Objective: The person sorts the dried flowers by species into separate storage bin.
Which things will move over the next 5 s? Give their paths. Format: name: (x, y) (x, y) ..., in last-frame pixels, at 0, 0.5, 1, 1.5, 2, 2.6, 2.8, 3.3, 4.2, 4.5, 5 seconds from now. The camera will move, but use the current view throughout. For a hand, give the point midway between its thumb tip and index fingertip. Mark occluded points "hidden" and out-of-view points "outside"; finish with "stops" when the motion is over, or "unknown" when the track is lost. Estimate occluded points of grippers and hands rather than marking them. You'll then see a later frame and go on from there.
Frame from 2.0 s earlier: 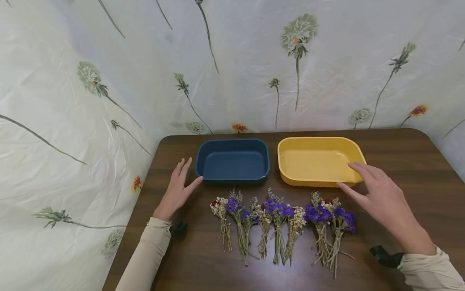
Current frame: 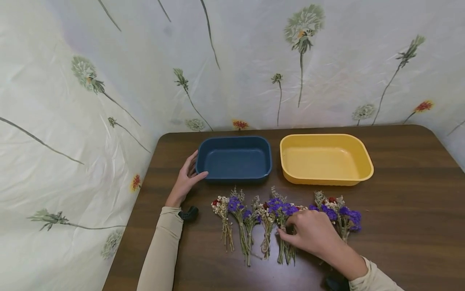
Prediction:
purple dried flower bunch: (281, 226) (283, 226) (283, 223) (281, 223) (282, 216) (279, 197) (275, 191) (263, 175) (247, 158) (240, 157) (236, 162)
right hand: (292, 229) (290, 226) (289, 223) (288, 224) (291, 216) (286, 197) (282, 192) (270, 177) (256, 158) (250, 158) (246, 163)

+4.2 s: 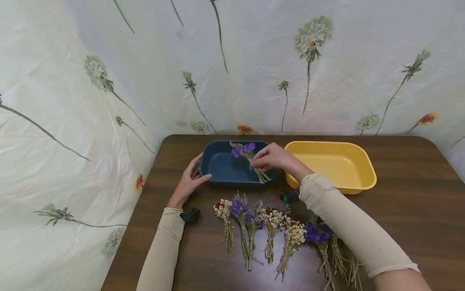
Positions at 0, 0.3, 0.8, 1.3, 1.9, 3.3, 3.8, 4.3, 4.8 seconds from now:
purple dried flower bunch: (251, 162) (244, 161) (240, 165) stops
right hand: (260, 162) (254, 162) (250, 167) (250, 170) (250, 168) (255, 214) (250, 228) (254, 224) (256, 224)

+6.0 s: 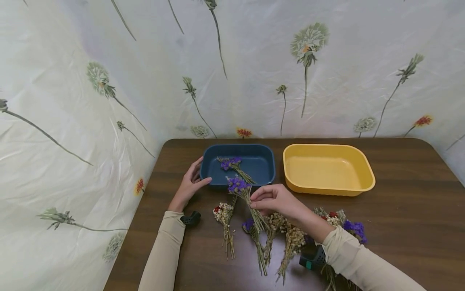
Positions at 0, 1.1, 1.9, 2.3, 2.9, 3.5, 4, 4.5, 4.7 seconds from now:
purple dried flower bunch: (249, 203) (242, 169) (239, 168) (238, 170) stops
right hand: (259, 201) (252, 166) (249, 163) (247, 168) (249, 170) (264, 180) (265, 225) (264, 241) (264, 240)

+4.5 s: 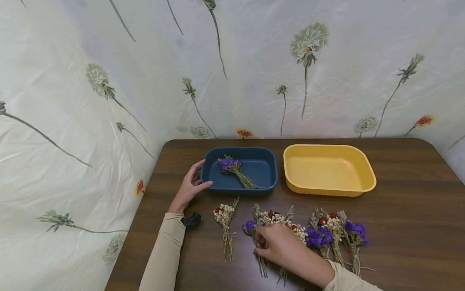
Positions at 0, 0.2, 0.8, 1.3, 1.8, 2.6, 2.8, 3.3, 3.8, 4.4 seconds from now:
purple dried flower bunch: (256, 240) (256, 240) (257, 241) (257, 235) (256, 231) (257, 210) (257, 198) (248, 177) (241, 168) (238, 170)
right hand: (265, 243) (265, 241) (266, 241) (267, 233) (266, 229) (268, 206) (267, 196) (259, 177) (252, 167) (249, 171)

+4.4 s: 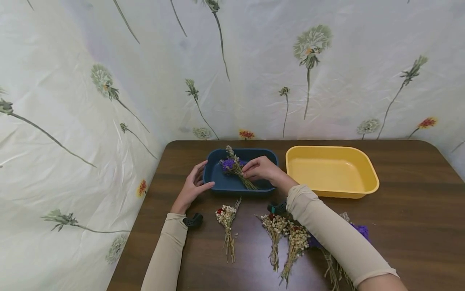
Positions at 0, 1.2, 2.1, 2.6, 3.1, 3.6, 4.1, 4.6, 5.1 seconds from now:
purple dried flower bunch: (326, 253) (326, 253) (326, 253) (326, 253) (326, 253) (325, 254) (325, 253) (327, 252) (322, 240)
right hand: (251, 172) (265, 164) (296, 193) (311, 218) (329, 242) (329, 252) (331, 251) (332, 247) (330, 235)

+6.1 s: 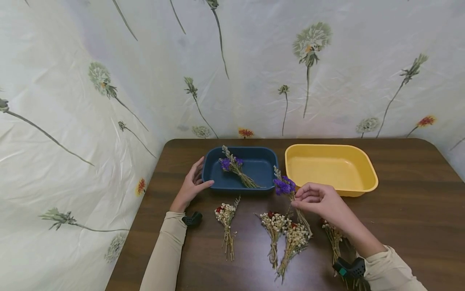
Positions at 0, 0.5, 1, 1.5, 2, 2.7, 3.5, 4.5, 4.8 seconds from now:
purple dried flower bunch: (294, 201) (280, 184) (266, 172) (253, 166) (247, 168) stops
right hand: (300, 198) (287, 182) (275, 171) (261, 165) (255, 166) (255, 170) (279, 165) (344, 198) (361, 218)

